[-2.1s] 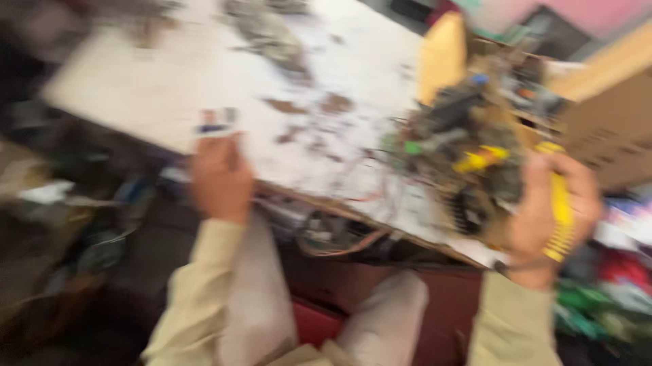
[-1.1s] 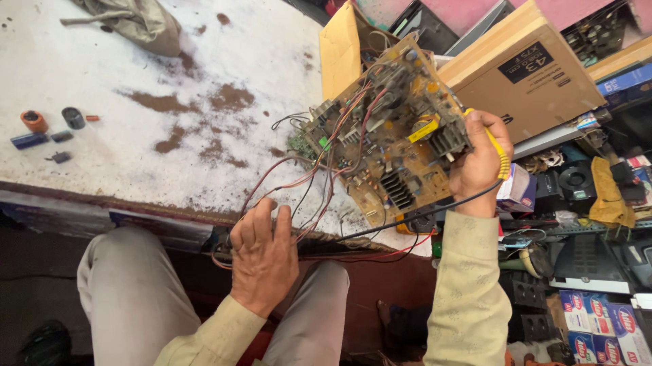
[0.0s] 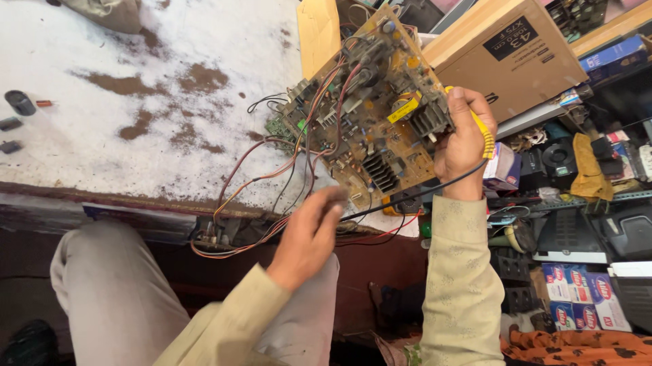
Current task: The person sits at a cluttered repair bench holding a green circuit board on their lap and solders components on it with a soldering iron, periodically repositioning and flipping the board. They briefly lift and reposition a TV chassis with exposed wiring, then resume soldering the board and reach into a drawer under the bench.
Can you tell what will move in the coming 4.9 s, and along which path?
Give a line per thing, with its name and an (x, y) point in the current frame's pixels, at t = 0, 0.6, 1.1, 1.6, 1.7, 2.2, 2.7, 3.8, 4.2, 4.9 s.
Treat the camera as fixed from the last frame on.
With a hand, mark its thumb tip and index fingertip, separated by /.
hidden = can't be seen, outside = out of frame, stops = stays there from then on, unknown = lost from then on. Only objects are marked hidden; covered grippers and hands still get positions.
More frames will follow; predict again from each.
green and brown TV circuit board: (369, 117) (352, 169) (326, 229) (311, 232) (315, 237) (313, 241) (326, 224) (339, 229) (348, 235) (357, 240)
yellow soldering iron: (464, 104) (414, 233) (388, 320) (494, 285) (495, 279) (489, 264) (484, 268) (464, 320) (466, 319) (467, 315)
left hand: (335, 212)/(338, 197) (362, 244)/(365, 233) (373, 271)/(378, 261) (365, 283)/(366, 266) (366, 286)/(372, 270) (363, 281)/(365, 267) (378, 271)/(383, 254) (366, 269)/(382, 265) (375, 269)/(388, 268) (377, 271)/(390, 264)
right hand: (460, 92)/(450, 95) (369, 245)/(392, 237) (366, 359)/(381, 345) (505, 291)/(496, 282) (506, 283)/(497, 279) (495, 259)/(487, 263) (499, 268)/(488, 270) (476, 320)/(464, 316) (478, 319)/(467, 316) (478, 315)/(467, 312)

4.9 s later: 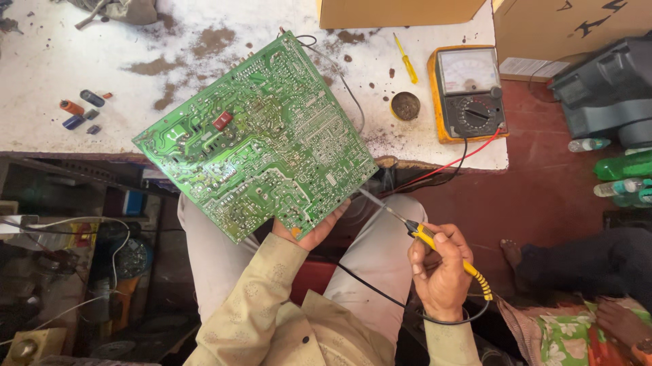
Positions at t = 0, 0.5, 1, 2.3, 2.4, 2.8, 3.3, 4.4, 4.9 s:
green and brown TV circuit board: (259, 139) (256, 138) (250, 136) (239, 138) (239, 138) (245, 141) (246, 141) (259, 145) (257, 148)
yellow soldering iron: (424, 235) (411, 226) (399, 228) (372, 251) (373, 251) (389, 245) (386, 238) (403, 227) (400, 237)
left hand: (300, 177)/(323, 171) (299, 174)/(321, 168) (295, 172)/(317, 166) (283, 178)/(298, 172) (284, 178)/(299, 172) (293, 179)/(314, 175) (293, 182)/(312, 177) (303, 164)/(327, 159) (311, 170)/(333, 164)
right hand: (442, 236)/(426, 232) (427, 226)/(413, 222) (417, 226)/(401, 226) (383, 258)/(376, 246) (383, 260)/(379, 248) (404, 247)/(393, 242) (403, 238)/(387, 235) (419, 225)/(406, 222) (416, 240)/(405, 233)

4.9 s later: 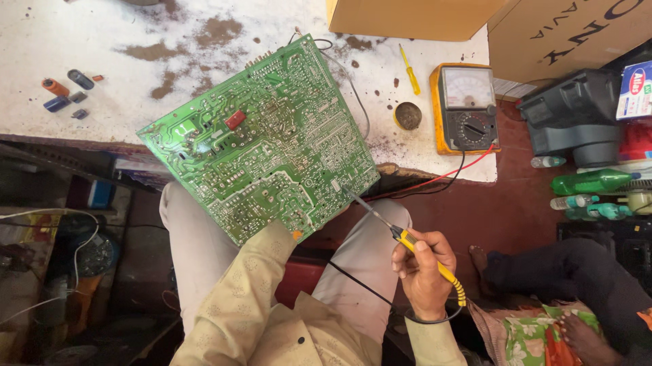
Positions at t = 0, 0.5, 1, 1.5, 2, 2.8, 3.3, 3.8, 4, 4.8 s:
green and brown TV circuit board: (263, 141) (260, 139) (257, 141) (255, 143) (255, 143) (252, 143) (283, 144) (227, 111) (229, 93) (220, 64)
yellow soldering iron: (406, 240) (404, 246) (402, 249) (398, 255) (398, 255) (416, 214) (313, 202) (269, 156) (273, 137) (292, 108)
dark blue capacitor: hidden hidden hidden hidden hidden hidden hidden hidden (85, 150) (37, 65)
left hand: (316, 167)/(339, 164) (314, 173)/(334, 168) (312, 174)/(330, 169) (312, 173)/(329, 167) (314, 171)/(329, 164) (327, 133)/(339, 125) (327, 215)/(339, 209) (267, 232)/(280, 226) (76, 152)/(66, 146) (8, 88)/(5, 84)
right hand: (422, 243)/(411, 236) (417, 251)/(408, 242) (417, 254)/(407, 244) (412, 262)/(404, 252) (414, 261)/(404, 251) (431, 234)/(428, 213) (284, 226)/(293, 209) (232, 192)/(242, 165) (237, 176)/(249, 147) (246, 137)/(272, 115)

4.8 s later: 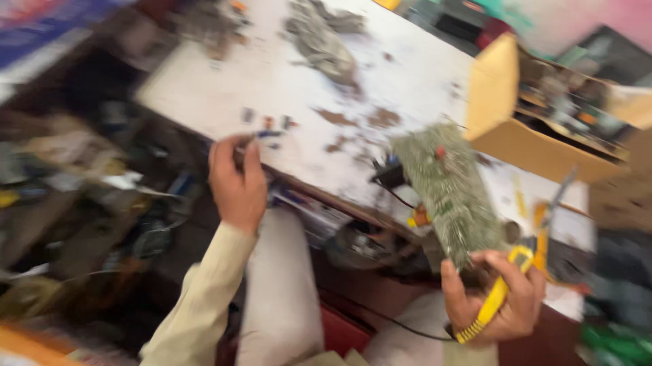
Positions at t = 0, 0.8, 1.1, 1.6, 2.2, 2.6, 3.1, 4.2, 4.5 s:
green and brown TV circuit board: (448, 193) (533, 166) (532, 161) (521, 154) (513, 148) (514, 148) (535, 156) (508, 253) (506, 242)
yellow soldering iron: (520, 261) outside outside (650, 168) (635, 150) (638, 151) outside (573, 338) (553, 329)
left hand: (253, 144)/(248, 139) (408, 227)/(405, 203) (398, 201)/(402, 192) (398, 196)/(401, 184) (398, 194)/(398, 177) (402, 191)/(402, 176) (436, 152)/(452, 143) (460, 199)/(480, 198) (465, 204)/(475, 196)
right hand: (450, 261)/(492, 256) outside outside outside/(637, 159) (641, 145)/(626, 143) (647, 148)/(628, 146) outside (518, 338)/(551, 339) (512, 328)/(537, 331)

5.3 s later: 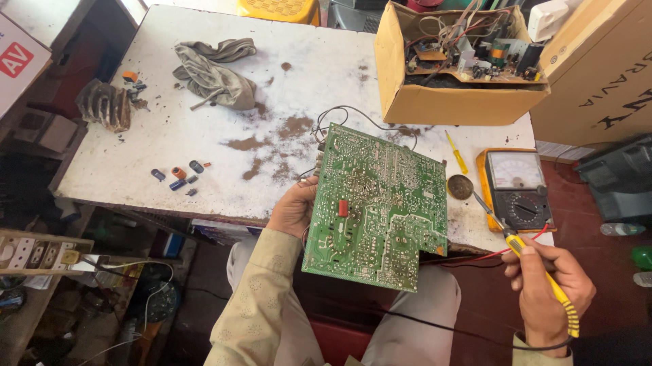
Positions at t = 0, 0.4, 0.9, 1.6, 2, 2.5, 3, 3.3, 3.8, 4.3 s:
green and brown TV circuit board: (375, 206) (374, 204) (372, 201) (352, 195) (349, 194) (348, 195) (345, 194) stops
yellow soldering iron: (515, 244) (507, 231) (451, 229) (384, 207) (378, 212) (377, 215) (373, 215) (369, 217) (368, 217) (376, 208)
left hand: (325, 190)/(336, 178) (328, 189)/(336, 177) (330, 187)/(335, 175) (307, 182)/(316, 167) (307, 176)/(318, 162) (307, 178)/(319, 163) (303, 179)/(315, 163) (302, 180)/(301, 168) (295, 180)/(316, 169) (297, 176)/(302, 170)
right hand: (529, 247)/(521, 246) (521, 229)/(515, 233) (470, 229)/(456, 226) (404, 202)/(391, 205) (399, 208)/(385, 210) (398, 212)/(385, 213) (391, 213)/(380, 215) (386, 215)/(375, 217) (386, 215)/(375, 218) (395, 204)/(385, 208)

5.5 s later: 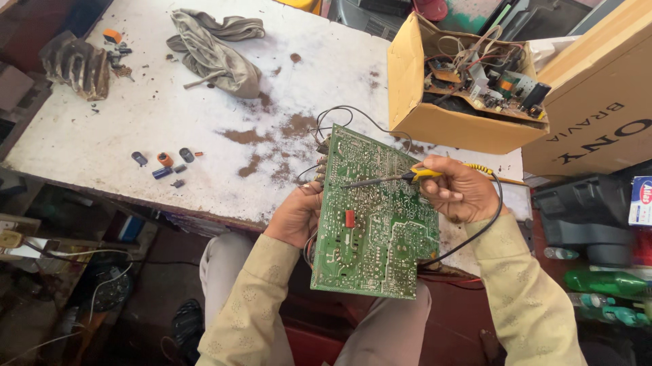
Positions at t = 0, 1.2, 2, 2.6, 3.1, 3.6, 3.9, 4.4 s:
green and brown TV circuit board: (375, 210) (378, 222) (381, 229) (377, 236) (380, 238) (372, 236) (365, 234) (423, 195)
yellow soldering iron: (423, 174) (427, 192) (430, 212) (425, 221) (427, 297) (387, 293) (388, 286) (530, 258)
left hand: (330, 197)/(339, 182) (338, 202)/(347, 197) (338, 211)/(349, 203) (336, 215)/(344, 204) (336, 209)/(339, 191) (288, 217)/(288, 214) (198, 193)/(200, 185) (332, 242)/(305, 194)
right hand: (432, 163)/(422, 169) (440, 182)/(430, 187) (444, 203)/(438, 209) (441, 212)/(432, 218) (409, 316)/(406, 305) (351, 308)/(366, 298) (351, 301)/(368, 291) (496, 277)/(503, 265)

